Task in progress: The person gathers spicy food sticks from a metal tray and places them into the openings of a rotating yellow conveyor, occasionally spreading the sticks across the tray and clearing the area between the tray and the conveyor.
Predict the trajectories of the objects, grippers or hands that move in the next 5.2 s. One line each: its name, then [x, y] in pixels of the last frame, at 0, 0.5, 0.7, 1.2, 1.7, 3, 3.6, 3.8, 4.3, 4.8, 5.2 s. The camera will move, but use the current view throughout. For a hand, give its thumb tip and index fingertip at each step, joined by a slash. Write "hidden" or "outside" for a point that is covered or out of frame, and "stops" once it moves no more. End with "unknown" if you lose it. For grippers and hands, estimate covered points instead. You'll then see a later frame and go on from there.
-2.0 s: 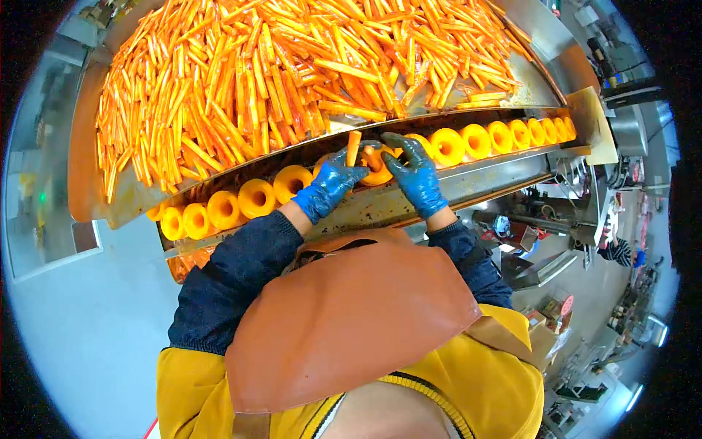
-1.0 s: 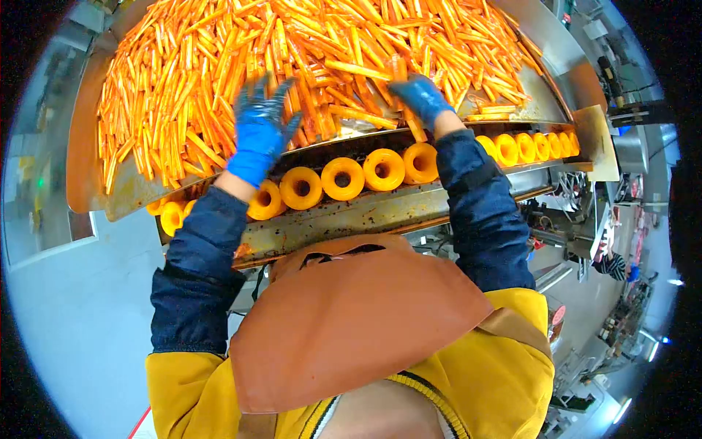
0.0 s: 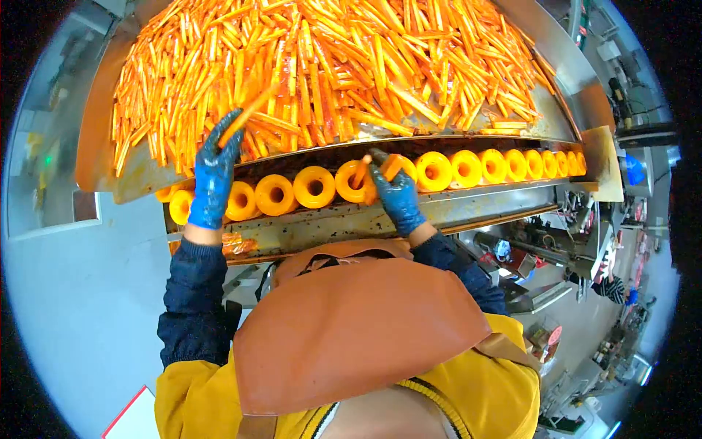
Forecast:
small bunch of orange spicy sticks: [246, 116] [282, 184] [283, 195] [284, 187] [276, 193] hidden hidden hidden hidden hidden hidden
bunch of orange spicy sticks: hidden hidden hidden [379, 121] [388, 110] [431, 99] [357, 178] [328, 184] [287, 193] hidden hidden
bunch of orange spicy sticks: hidden hidden hidden hidden hidden hidden hidden hidden hidden [336, 87] [304, 158]
left hand: [239, 135]/[235, 116] [278, 208]/[280, 190] [287, 217]/[294, 200] [289, 206]/[293, 192] [270, 203]/[262, 197] [220, 132]/[216, 120] [221, 132]/[217, 122] stops
right hand: [371, 170]/[372, 164] [332, 192]/[336, 163] [307, 210]/[300, 191] [333, 184]/[336, 164] [376, 127]/[379, 109] [419, 99]/[432, 97] [348, 166]/[346, 160] [321, 178]/[321, 166] [283, 198]/[286, 184] [314, 71]/[327, 58] [302, 153]/[302, 142]

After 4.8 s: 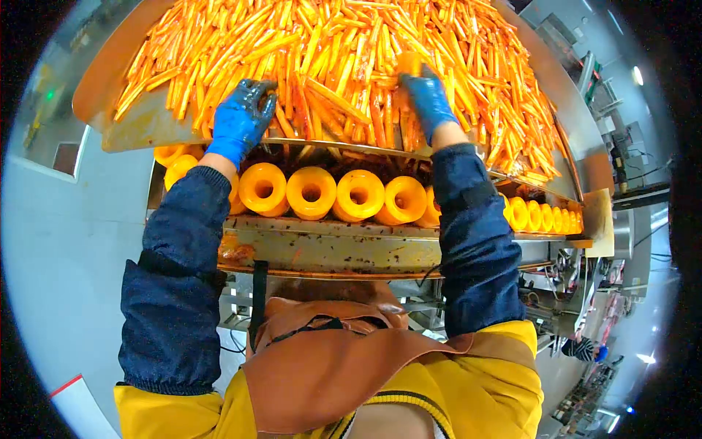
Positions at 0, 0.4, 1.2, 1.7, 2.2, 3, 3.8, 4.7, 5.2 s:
bunch of orange spicy sticks: [410, 97] [382, 149] [333, 179] hidden hidden hidden hidden hidden hidden
bunch of orange spicy sticks: hidden hidden hidden [360, 105] [346, 99] [428, 110] [432, 193] hidden hidden
right hand: [399, 72]/[407, 67] [385, 143]/[383, 132] [319, 175]/[320, 163] [351, 88]/[372, 81] [329, 103]/[362, 69] [415, 91]/[442, 77] [425, 190]/[433, 173] [392, 132]/[413, 124] [423, 112]/[424, 102]

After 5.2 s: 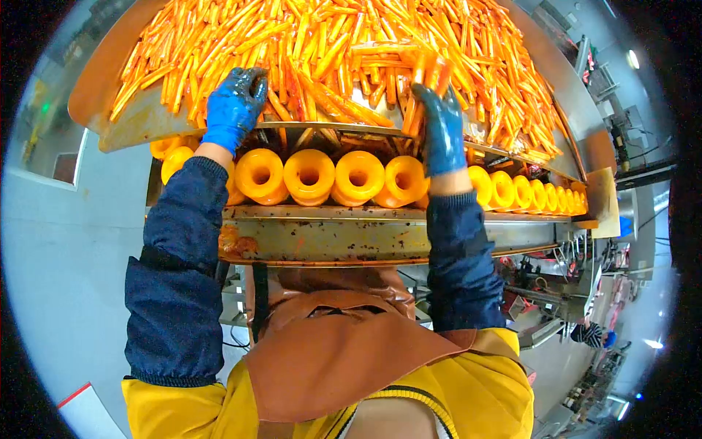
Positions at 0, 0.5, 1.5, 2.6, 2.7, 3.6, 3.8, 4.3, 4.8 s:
bunch of orange spicy sticks: [424, 97] [387, 155] [356, 155] hidden hidden hidden hidden hidden hidden
bunch of orange spicy sticks: [346, 106] [346, 106] [346, 106] [341, 90] [351, 83] [345, 151] [347, 155] [363, 151] hidden
right hand: [418, 85]/[418, 76] [386, 144]/[386, 123] [344, 164]/[347, 145] [355, 100]/[363, 91] [359, 100]/[372, 91] [326, 158]/[333, 149] [329, 167]/[342, 162] [358, 169]/[369, 162] [355, 164]/[364, 156]

